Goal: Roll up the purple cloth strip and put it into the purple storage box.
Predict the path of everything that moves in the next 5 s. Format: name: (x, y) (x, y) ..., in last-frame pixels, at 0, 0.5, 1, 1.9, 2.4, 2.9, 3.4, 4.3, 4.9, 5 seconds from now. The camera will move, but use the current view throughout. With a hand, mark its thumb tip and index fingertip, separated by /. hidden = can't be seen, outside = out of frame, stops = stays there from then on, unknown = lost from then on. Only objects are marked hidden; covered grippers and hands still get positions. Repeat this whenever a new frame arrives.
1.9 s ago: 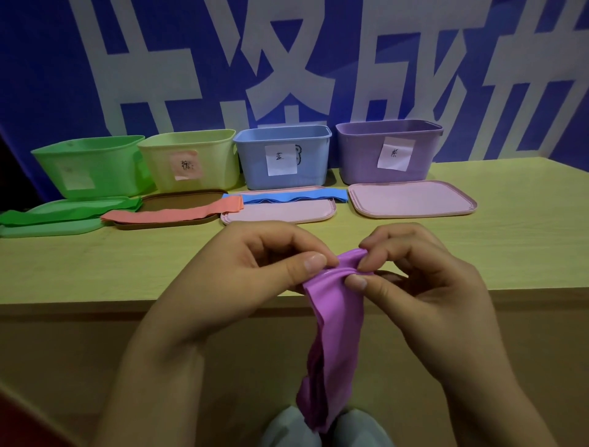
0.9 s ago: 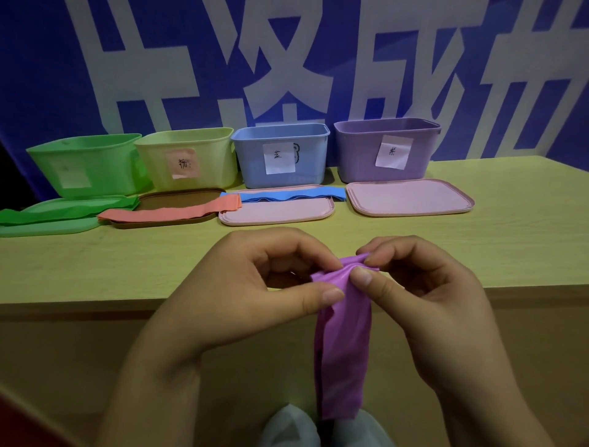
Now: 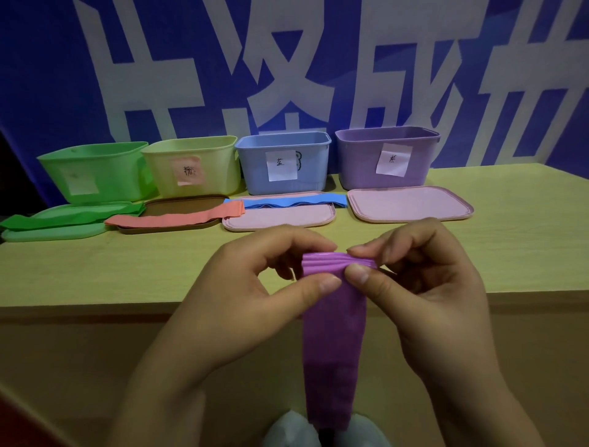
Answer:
purple cloth strip: (333, 334) (323, 341) (324, 298) (306, 323) (307, 317) (315, 330) (318, 334) (331, 326) (340, 304) (345, 301)
left hand: (340, 285)/(349, 244) (338, 273)/(328, 246) (310, 262)/(318, 240) (310, 253)/(317, 235) (314, 240)/(332, 216) (309, 247)/(331, 253) (314, 239)/(339, 254) (325, 257)/(345, 257) (348, 245)/(358, 228) (350, 242)/(357, 231)
right hand: (345, 278)/(381, 267) (320, 269)/(318, 248) (309, 218)/(311, 210) (334, 249)/(319, 230) (340, 250)/(319, 202) (339, 239)/(312, 227) (335, 252)/(317, 245) (322, 253)/(306, 241) (338, 215)/(326, 206) (342, 213)/(329, 201)

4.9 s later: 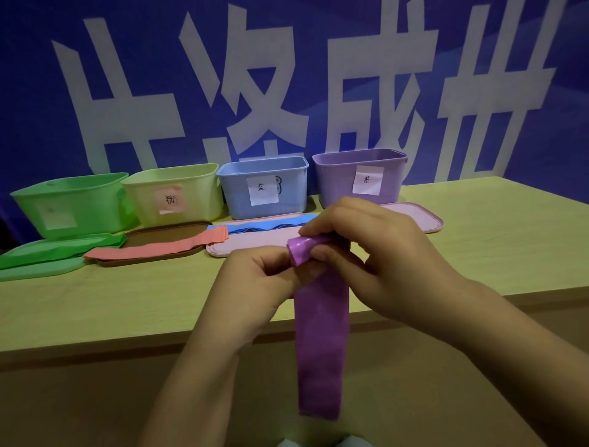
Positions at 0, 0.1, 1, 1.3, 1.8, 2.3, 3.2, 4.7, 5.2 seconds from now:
purple cloth strip: (321, 323) (326, 319) (319, 318) (307, 325) (339, 337) (331, 332) (319, 310) (339, 292) (344, 299)
left hand: (325, 266)/(333, 250) (326, 263)/(332, 252) (327, 249)/(331, 257) (319, 259)/(331, 248) (338, 270)/(346, 259) (333, 263)/(341, 245) (326, 257)/(326, 232) (333, 257)/(349, 241) (350, 255)/(355, 252)
right hand: (314, 240)/(303, 231) (317, 237)/(306, 227) (329, 232)/(323, 219) (326, 257)/(313, 234) (336, 250)/(325, 237) (333, 259)/(315, 248) (330, 224)/(309, 205) (358, 209)/(345, 187) (365, 224)/(353, 208)

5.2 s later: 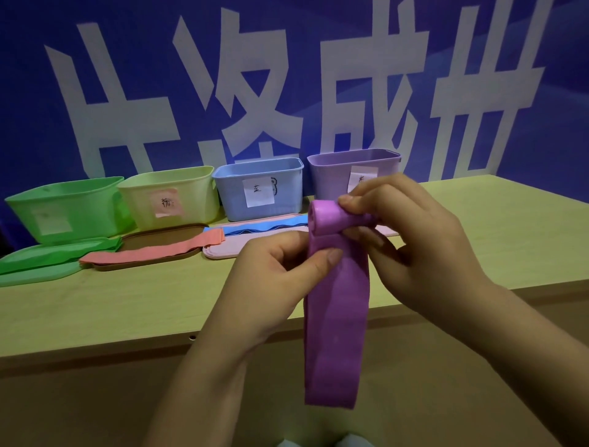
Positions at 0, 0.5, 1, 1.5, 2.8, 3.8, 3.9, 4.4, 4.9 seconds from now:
purple cloth strip: (337, 297) (319, 310) (320, 313) (324, 287) (332, 267) (319, 298) (317, 293) (324, 273) (328, 258)
left hand: (342, 253)/(347, 250) (334, 238)/(330, 261) (320, 271)/(330, 253) (336, 263)/(338, 251) (331, 250)/(344, 237) (344, 251)/(342, 255) (336, 252)/(338, 248) (329, 265)/(314, 218) (321, 241)/(336, 227)
right hand: (356, 223)/(344, 207) (331, 254)/(325, 232) (331, 239)/(312, 223) (328, 216)/(316, 196) (350, 199)/(336, 179) (327, 250)/(321, 229) (340, 231)/(320, 198) (333, 237)/(321, 202) (338, 228)/(333, 182)

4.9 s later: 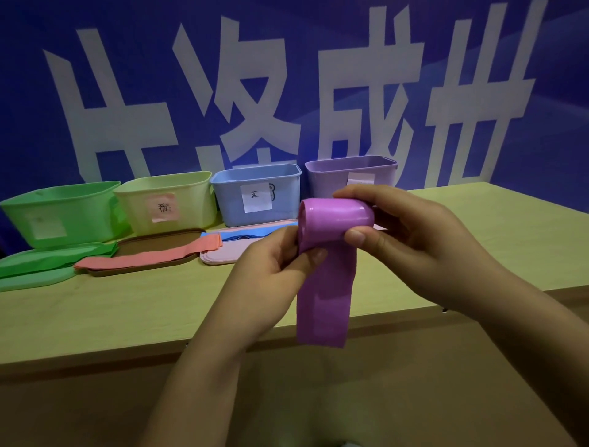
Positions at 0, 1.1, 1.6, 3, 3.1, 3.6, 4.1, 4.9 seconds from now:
purple cloth strip: (329, 265) (321, 299) (318, 258) (329, 257) (330, 252) (330, 273) (325, 287) (344, 233)
left hand: (321, 248)/(335, 235) (329, 256)/(331, 240) (316, 253)/(300, 234) (331, 257)/(334, 253) (329, 262)/(334, 254) (334, 275)/(341, 254) (341, 262)/(340, 257) (297, 236)/(313, 243)
right hand: (339, 236)/(334, 191) (343, 231)/(314, 206) (336, 219)/(317, 198) (344, 223)/(322, 194) (345, 230)/(324, 196) (346, 242)/(330, 200) (334, 273)/(319, 219) (369, 208)/(349, 187)

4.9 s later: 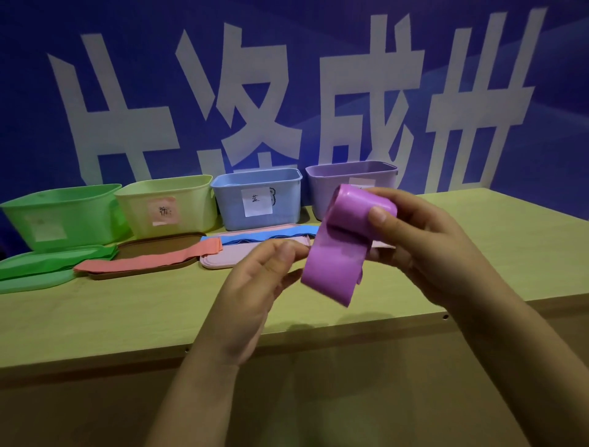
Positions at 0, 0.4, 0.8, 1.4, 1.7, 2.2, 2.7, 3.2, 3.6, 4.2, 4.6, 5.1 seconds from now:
purple cloth strip: (345, 240) (344, 236) (349, 238) (356, 228) (349, 242) (378, 220) (350, 266) (354, 263) (347, 261) (334, 273) (339, 266) (349, 248)
left hand: (297, 243)/(314, 249) (324, 288)/(327, 245) (339, 291)/(327, 279) (335, 277)/(315, 271) (340, 284)/(333, 265) (317, 284)/(323, 298) (350, 279)/(350, 262) (358, 290)/(354, 274) (357, 294)/(345, 273) (336, 272)/(338, 268) (341, 282)/(335, 255) (324, 272)/(322, 269)
right hand: (370, 215)/(350, 194) (362, 207)/(349, 208) (365, 214)/(360, 196) (374, 214)/(374, 182) (355, 223)/(358, 199) (386, 213)/(387, 186) (359, 240)/(350, 203) (356, 247)/(359, 205) (353, 250)/(353, 204) (341, 280)/(328, 233) (345, 257)/(336, 241) (369, 233)/(354, 226)

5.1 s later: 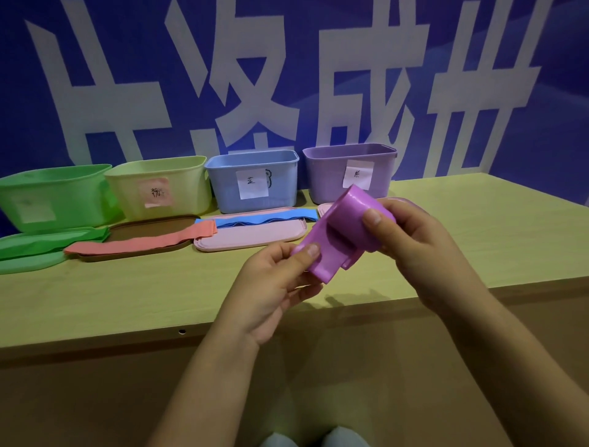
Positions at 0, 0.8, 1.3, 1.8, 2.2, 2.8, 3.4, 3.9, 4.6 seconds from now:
purple cloth strip: (347, 229) (350, 224) (349, 228) (351, 240) (352, 246) (337, 259) (344, 270) (344, 276) (354, 287)
left hand: (321, 253)/(318, 251) (333, 261)/(312, 263) (332, 257)/(311, 262) (337, 261)/(323, 245) (339, 277)/(329, 243) (343, 296)/(337, 267) (355, 306)/(342, 247) (352, 266)/(353, 243) (357, 275)/(357, 257)
right hand: (368, 212)/(352, 206) (366, 213)/(354, 198) (360, 219)/(353, 201) (352, 223)/(350, 212) (365, 228)/(352, 216) (327, 272)/(328, 222) (383, 240)/(340, 235) (346, 274)/(343, 257) (360, 267)/(354, 274)

